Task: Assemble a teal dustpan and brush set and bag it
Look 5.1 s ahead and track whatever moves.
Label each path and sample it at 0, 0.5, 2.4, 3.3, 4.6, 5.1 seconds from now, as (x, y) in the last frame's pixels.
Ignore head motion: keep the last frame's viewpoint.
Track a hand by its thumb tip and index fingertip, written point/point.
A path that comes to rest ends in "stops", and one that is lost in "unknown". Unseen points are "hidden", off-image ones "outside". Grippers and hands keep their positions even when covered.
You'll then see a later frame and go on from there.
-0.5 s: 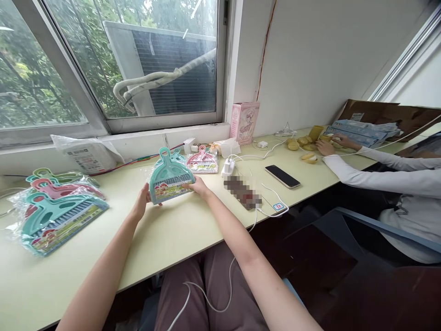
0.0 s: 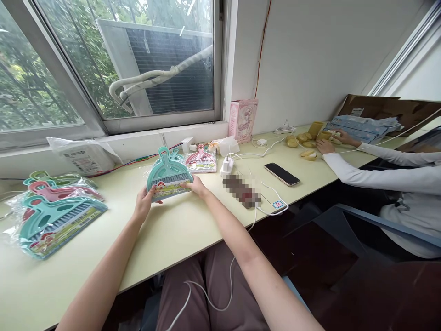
bagged teal dustpan and brush set: (168, 177) (168, 175) (166, 177) (170, 177) (136, 185) (72, 219)
left hand: (157, 185)/(159, 187) (157, 184)/(158, 183) (149, 185)/(146, 179) (158, 189)/(157, 182) (107, 191)/(116, 199) (88, 219)/(81, 205)
right hand: (177, 186)/(182, 178) (179, 184)/(182, 177) (179, 178)/(183, 169) (180, 177)/(182, 172) (185, 175)/(179, 173) (173, 191)/(173, 187)

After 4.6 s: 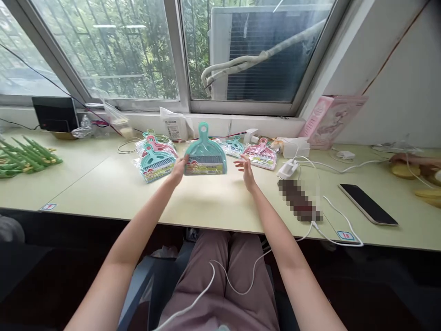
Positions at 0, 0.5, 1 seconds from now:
bagged teal dustpan and brush set: (205, 154) (164, 163) (162, 155)
left hand: (188, 152)/(190, 160) (171, 167)/(169, 156) (171, 155)/(168, 146)
right hand: (247, 160)/(240, 156) (230, 169)/(229, 167) (228, 173)/(227, 167)

